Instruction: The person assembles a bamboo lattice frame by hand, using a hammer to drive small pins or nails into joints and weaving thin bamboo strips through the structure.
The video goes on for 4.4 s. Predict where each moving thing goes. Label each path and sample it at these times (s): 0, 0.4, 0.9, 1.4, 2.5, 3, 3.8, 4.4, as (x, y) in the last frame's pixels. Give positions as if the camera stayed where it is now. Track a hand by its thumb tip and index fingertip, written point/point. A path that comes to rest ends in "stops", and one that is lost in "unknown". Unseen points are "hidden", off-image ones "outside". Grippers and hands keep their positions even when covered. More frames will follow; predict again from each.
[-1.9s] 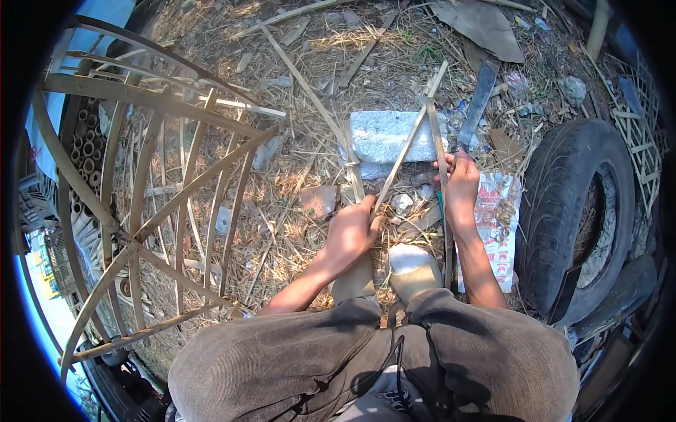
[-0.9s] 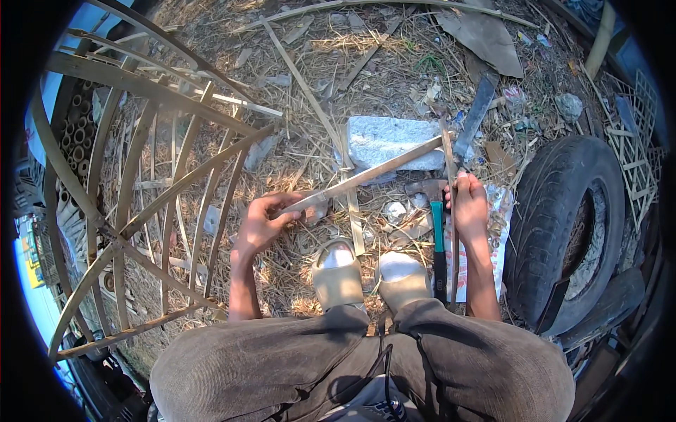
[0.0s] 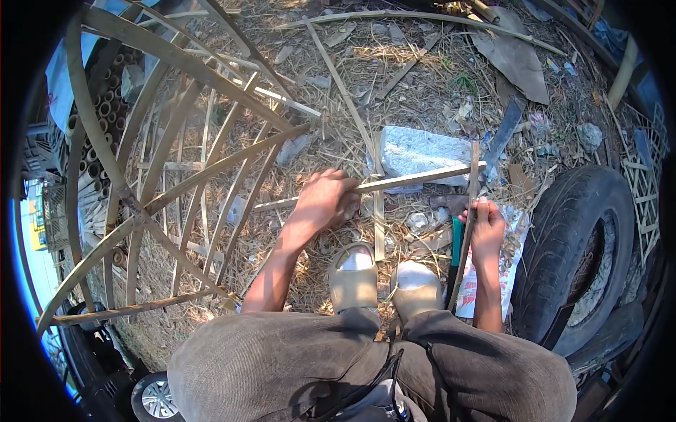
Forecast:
long pale bamboo strip: (370, 187) (363, 176) (353, 162) (352, 165) (352, 165) (357, 163) (331, 181) (335, 179)
brown bamboo strip: (469, 224) (494, 225) (472, 223) (500, 210) (434, 239) (427, 240) (429, 247) (435, 238)
left hand: (351, 198)/(355, 186) (362, 189)/(377, 168) (323, 169)/(338, 155) (418, 226)/(427, 193) (426, 291)/(405, 298) (356, 143)/(334, 158) (338, 162)/(322, 174) (360, 159)/(340, 178)
right hand: (484, 197)/(471, 208) (509, 200)/(496, 211) (486, 197)/(474, 209) (526, 184)/(507, 193) (449, 215)/(441, 227) (437, 218)/(434, 225) (437, 228)/(437, 235) (445, 221)/(442, 229)

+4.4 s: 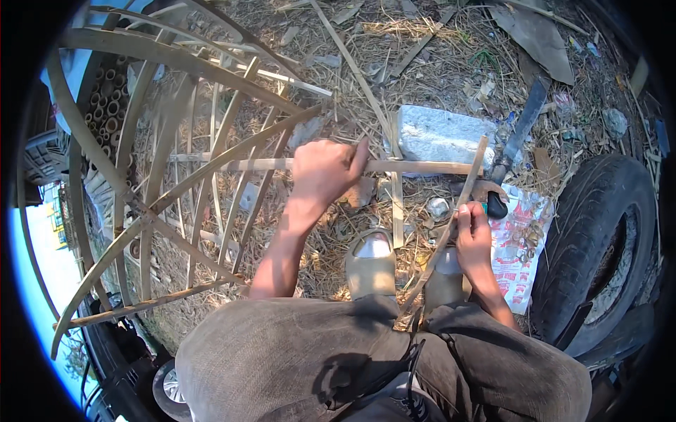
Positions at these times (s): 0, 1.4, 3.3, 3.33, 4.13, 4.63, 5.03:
long pale bamboo strip: (343, 166) (353, 123) (352, 122) (353, 122) (348, 122) stops
brown bamboo strip: (451, 225) (434, 225) (435, 227) (436, 227) (437, 222) stops
left hand: (368, 144)/(349, 164) (379, 113)/(365, 107) (464, 152)/(458, 135) (463, 154)/(459, 136) (461, 178)/(458, 137) (466, 172)/(462, 135) (464, 172)/(464, 133)
right hand: (461, 208)/(458, 215) (444, 199)/(444, 208) (485, 164)/(485, 168) (484, 160)/(483, 163) (469, 143)/(473, 147) (473, 134)/(471, 139) (472, 134)/(473, 138)

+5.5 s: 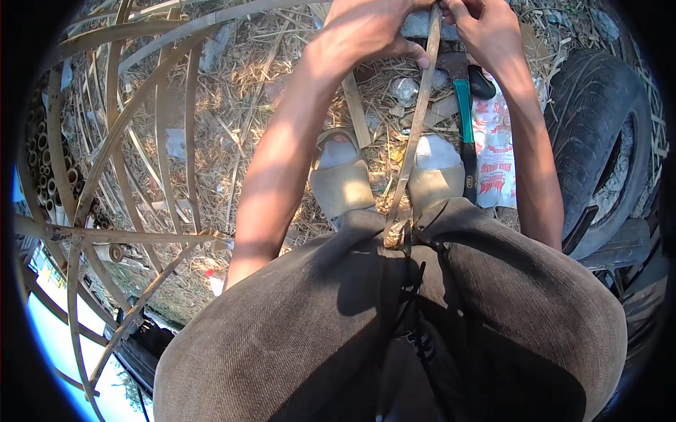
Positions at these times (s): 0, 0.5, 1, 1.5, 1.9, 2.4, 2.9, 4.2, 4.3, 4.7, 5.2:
long pale bamboo strip: (272, 3) (264, 6) (281, 11) (262, 16) (289, 10) (279, 6) (272, 6) (267, 6) (268, 7) (268, 5) (276, 8)
brown bamboo strip: (417, 121) (418, 108) (432, 91) (430, 82) (426, 94) (429, 115) (420, 125) stops
left hand: (416, 45)/outside (410, 49)/outside (418, 56)/(432, 3) (420, 54)/(434, 6) (415, 62)/(428, 9) (421, 64)/(432, 0) (430, 50)/(437, 2) (437, 22)/(434, 0) (436, 21)/(433, 1) (428, 10)/(430, 2) (431, 14)/(429, 10)
right hand: outside/(456, 5) outside/(449, 8) (435, 18)/(435, 25) (440, 18)/(434, 23) (442, 23)/(439, 30) (449, 20)/(447, 30) (443, 13)/(444, 23) (434, 2)/(446, 17) (433, 2)/(445, 18) (432, 1)/(447, 14) (453, 135)/(475, 132)

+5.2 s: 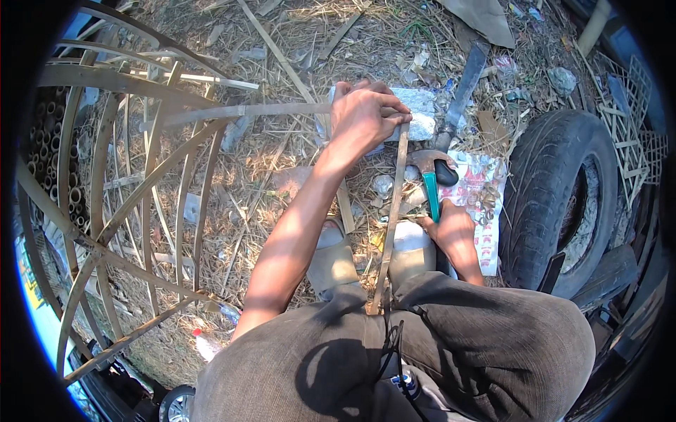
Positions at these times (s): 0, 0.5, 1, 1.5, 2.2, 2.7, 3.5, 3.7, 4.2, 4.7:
claw hammer with green and black handle: (433, 202) (473, 192) (465, 180) (450, 172) (462, 174) (456, 172) (452, 176) (454, 175) (460, 173) (443, 173)
right hand: (423, 217)/(443, 213) (463, 209)/(471, 209) (453, 196)/(451, 198) (445, 190)/(447, 191) (449, 190)/(451, 192) (447, 192)/(449, 189) (444, 194)/(445, 194) (444, 194)/(446, 192) (445, 194)/(448, 193) (441, 190)/(444, 188)

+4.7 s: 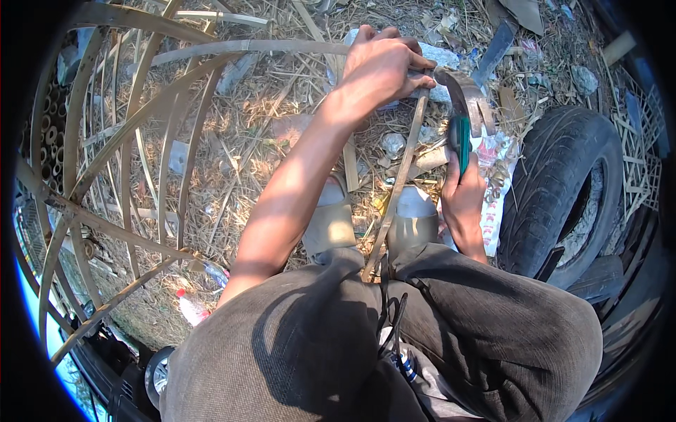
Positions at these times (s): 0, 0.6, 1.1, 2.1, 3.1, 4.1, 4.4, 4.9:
claw hammer with green and black handle: (463, 142) (472, 157) (475, 144) (468, 140) (491, 148) (457, 149) (457, 148) (465, 136)
left hand: (430, 88)/(429, 67) (427, 99)/(429, 67) (429, 92)/(427, 63) (427, 107)/(428, 65) (429, 107)/(430, 64) (423, 108)/(434, 64) stops

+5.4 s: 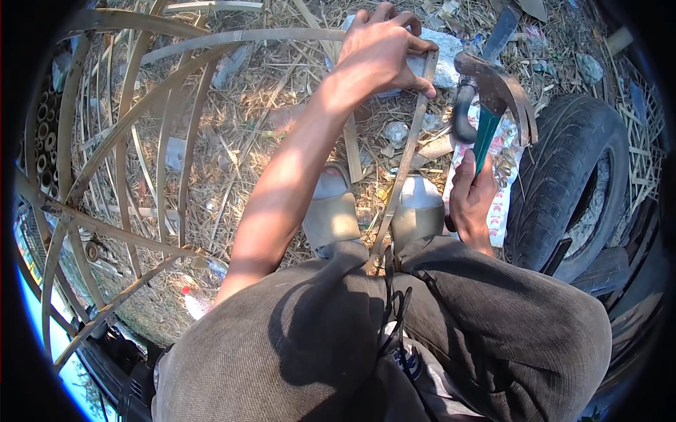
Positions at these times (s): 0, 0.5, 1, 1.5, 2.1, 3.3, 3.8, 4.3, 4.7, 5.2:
long pale bamboo strip: (287, 34) (289, 36) (289, 36) (297, 35) (319, 21) (289, 35) (270, 33) (318, 28) hidden hidden
brown bamboo strip: (406, 160) (406, 158) (407, 155) (412, 151) (438, 149) (408, 158) (406, 157) (454, 154) (635, 117) hidden
claw hammer with green and black handle: (486, 135) (454, 145) (458, 130) (481, 132) (471, 115) (502, 97) (510, 81) (509, 134) (490, 139) hidden
left hand: (427, 97)/(431, 47) (419, 98)/(433, 46) (423, 97)/(419, 42) (399, 53)/(404, 38) (424, 47)/(437, 29) (404, 54)/(404, 41) (395, 51)/(399, 35) (446, 43)/(455, 36) unknown
right hand: (462, 153)/(464, 156) (447, 159)/(454, 159) (450, 148)/(455, 145) (470, 145)/(462, 150) (469, 133)/(461, 135) (503, 127)/(485, 144) (513, 111)/(496, 136) (509, 156)/(491, 166) (478, 162)/(472, 173) unknown

